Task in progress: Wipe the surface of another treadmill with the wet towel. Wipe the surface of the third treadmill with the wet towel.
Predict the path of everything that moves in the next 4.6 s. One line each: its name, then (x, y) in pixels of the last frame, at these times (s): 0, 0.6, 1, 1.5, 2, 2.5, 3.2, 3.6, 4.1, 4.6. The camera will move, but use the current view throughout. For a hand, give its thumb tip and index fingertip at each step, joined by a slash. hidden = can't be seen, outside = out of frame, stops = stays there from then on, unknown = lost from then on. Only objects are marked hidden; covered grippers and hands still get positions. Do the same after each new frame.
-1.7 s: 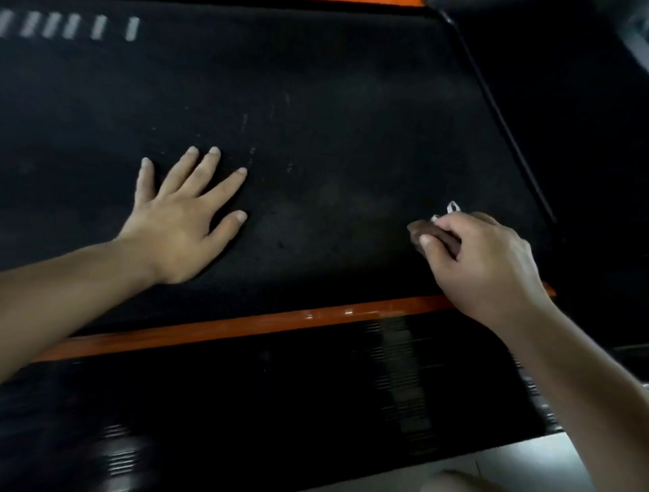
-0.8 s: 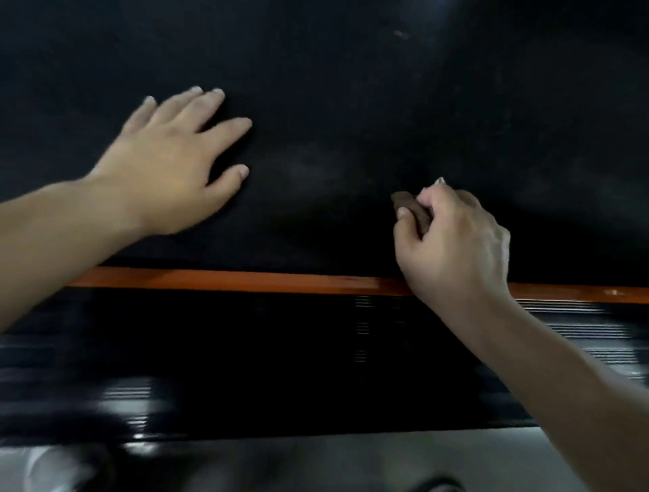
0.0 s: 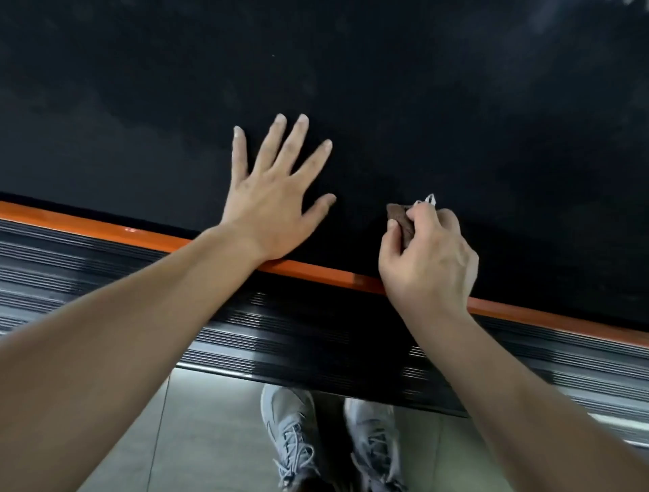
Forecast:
brown towel with white loops: (404, 221) (214, 182) (84, 150) outside outside outside outside outside outside outside
left hand: (329, 193)/(323, 140) (111, 147)/(109, 86) outside outside outside outside outside outside outside outside
right hand: (397, 222)/(410, 221) (204, 180)/(225, 179) (67, 147)/(95, 148) outside outside outside outside outside outside outside

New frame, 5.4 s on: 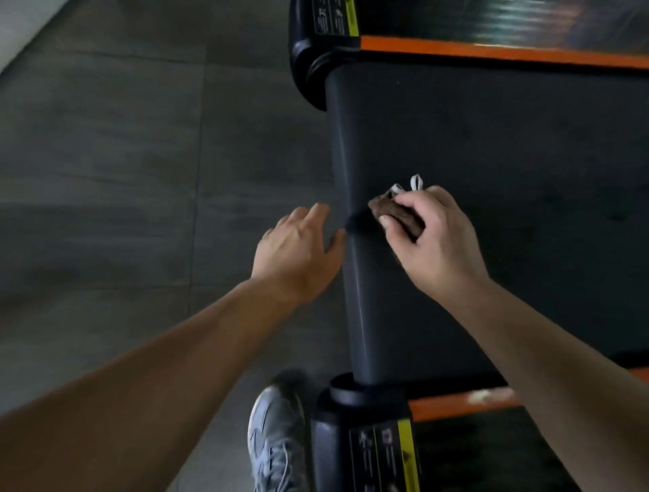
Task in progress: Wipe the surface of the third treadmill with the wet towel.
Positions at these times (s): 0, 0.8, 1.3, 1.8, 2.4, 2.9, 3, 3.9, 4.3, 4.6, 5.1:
brown towel with white loops: (396, 214) (346, 123) (352, 110) (348, 123) (340, 116) (361, 152) (369, 126) (374, 239) (384, 284) (387, 307) (407, 303)
left hand: (341, 229)/(326, 213) (372, 170)/(335, 139) (372, 168)/(332, 144) (371, 169)/(332, 145) (371, 203)/(331, 177) (371, 232)/(333, 205) (371, 239)/(333, 211) (376, 277)/(338, 243) (350, 275)/(335, 253) (350, 272)/(340, 251) (368, 243)/(345, 228)
right hand: (388, 219)/(396, 203) (338, 129)/(338, 117) (345, 118)/(342, 106) (339, 134)/(337, 125) (326, 128)/(329, 117) (352, 160)/(356, 150) (356, 130)/(364, 123) (366, 251)/(364, 234) (379, 299)/(373, 279) (381, 317)/(374, 300) (401, 312)/(397, 291)

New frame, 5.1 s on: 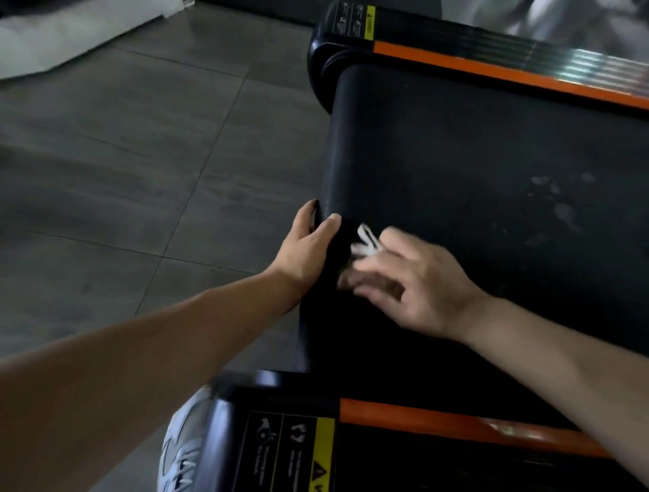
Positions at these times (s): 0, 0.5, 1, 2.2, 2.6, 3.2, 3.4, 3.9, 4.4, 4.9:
brown towel with white loops: (369, 280) (415, 187) (402, 111) (423, 118) (448, 154) (462, 124) (448, 89) (463, 106) (475, 168) (500, 180)
left hand: (341, 215)/(324, 206) (346, 203)/(321, 192) (366, 144)/(354, 111) (409, 198)/(390, 161) (423, 214)/(399, 171) (457, 196)/(430, 163) (459, 198)/(431, 159) (459, 197)/(432, 160) (454, 233)/(421, 194) (449, 250)/(410, 211)
right hand: (359, 286)/(361, 268) (405, 186)/(412, 179) (393, 110)/(401, 109) (412, 121)/(419, 117) (443, 153)/(451, 149) (460, 125)/(469, 124) (448, 84)/(458, 65) (454, 107)/(458, 106) (475, 171)/(470, 161) (500, 182)/(502, 174)

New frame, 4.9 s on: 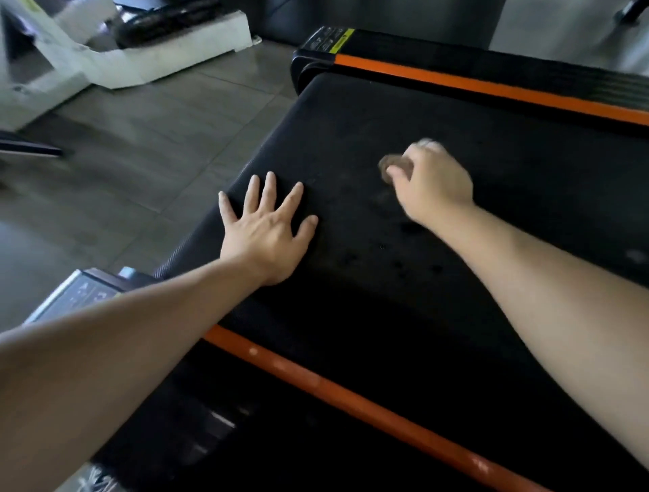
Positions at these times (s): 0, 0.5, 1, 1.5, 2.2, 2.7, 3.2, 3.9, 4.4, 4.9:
brown towel with white loops: (396, 166) (365, 146) (294, 177) (331, 215) (409, 207) (466, 112) (487, 99) (502, 129) (459, 176) (424, 262)
left hand: (313, 215)/(297, 181) (297, 214)/(281, 179) (260, 221)/(249, 187) (257, 219)/(256, 189) (364, 191)/(356, 161) (396, 188)/(378, 154) (401, 189)/(387, 154) (401, 190)/(386, 157) (400, 191)/(384, 160) (389, 201)/(381, 172)
right hand: (389, 166)/(403, 163) (359, 143)/(372, 141) (285, 183)/(297, 174) (322, 217)/(330, 205) (400, 214)/(404, 201) (460, 111)/(473, 107) (484, 98)/(500, 90) (498, 126)/(507, 126) (455, 173)/(465, 172) (413, 266)/(418, 256)

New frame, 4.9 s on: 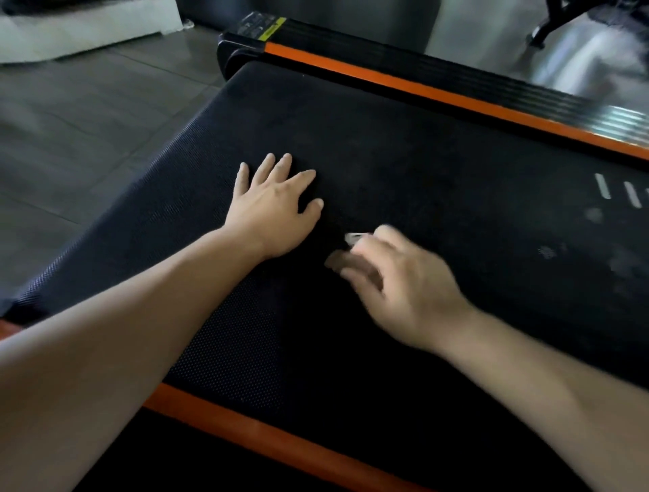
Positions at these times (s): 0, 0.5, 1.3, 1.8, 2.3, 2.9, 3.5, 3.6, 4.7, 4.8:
brown towel with white loops: (352, 266) (412, 226) (492, 227) (421, 207) (430, 178) (448, 148) (488, 118) (505, 123) (524, 212) (492, 234)
left hand: (319, 199)/(312, 169) (315, 240)/(307, 197) (384, 250)/(366, 211) (380, 230)/(369, 192) (381, 225)/(371, 198) (415, 222)/(401, 185) (425, 226)/(412, 187) (424, 226)/(412, 187) (420, 227)/(407, 190) (419, 226)/(406, 189)
right hand: (339, 270)/(347, 259) (406, 224)/(414, 215) (485, 225)/(497, 223) (413, 213)/(424, 207) (422, 184)/(428, 173) (442, 152)/(452, 146) (482, 121)/(494, 118) (499, 125)/(513, 124) (518, 211)/(526, 208) (492, 233)/(500, 229)

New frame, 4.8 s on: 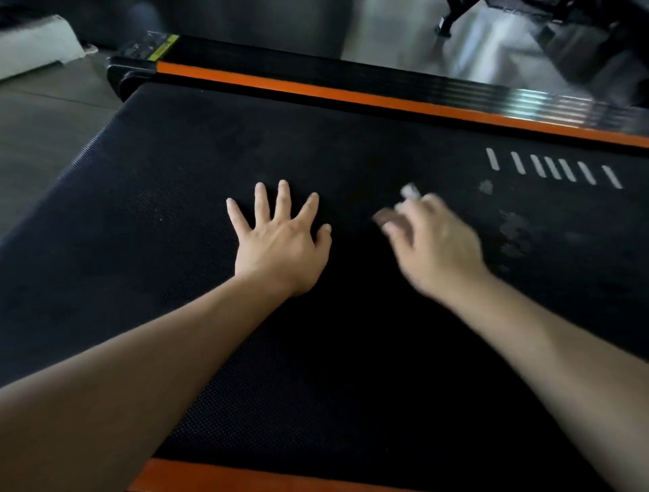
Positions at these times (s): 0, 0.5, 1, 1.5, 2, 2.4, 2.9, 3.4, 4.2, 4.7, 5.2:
brown towel with white loops: (392, 220) (394, 350) (458, 273) (465, 236) (433, 231) (412, 232) (412, 179) (450, 128) (468, 138) (477, 208) (505, 277)
left hand: (326, 224)/(312, 190) (346, 245)/(337, 216) (369, 259)/(342, 217) (391, 234)/(379, 203) (394, 235)/(378, 200) (394, 236)/(377, 200) (400, 235)/(374, 200) (423, 230)/(383, 195) (438, 233)/(410, 196) (438, 236)/(407, 197) (435, 238)/(404, 199)
right hand: (390, 220)/(401, 214) (382, 367)/(388, 349) (460, 274)/(469, 265) (459, 239)/(467, 226) (426, 238)/(433, 226) (406, 235)/(408, 222) (412, 180)/(412, 163) (447, 129)/(456, 127) (465, 138)/(475, 134) (472, 211)/(476, 204) (507, 281)/(501, 267)

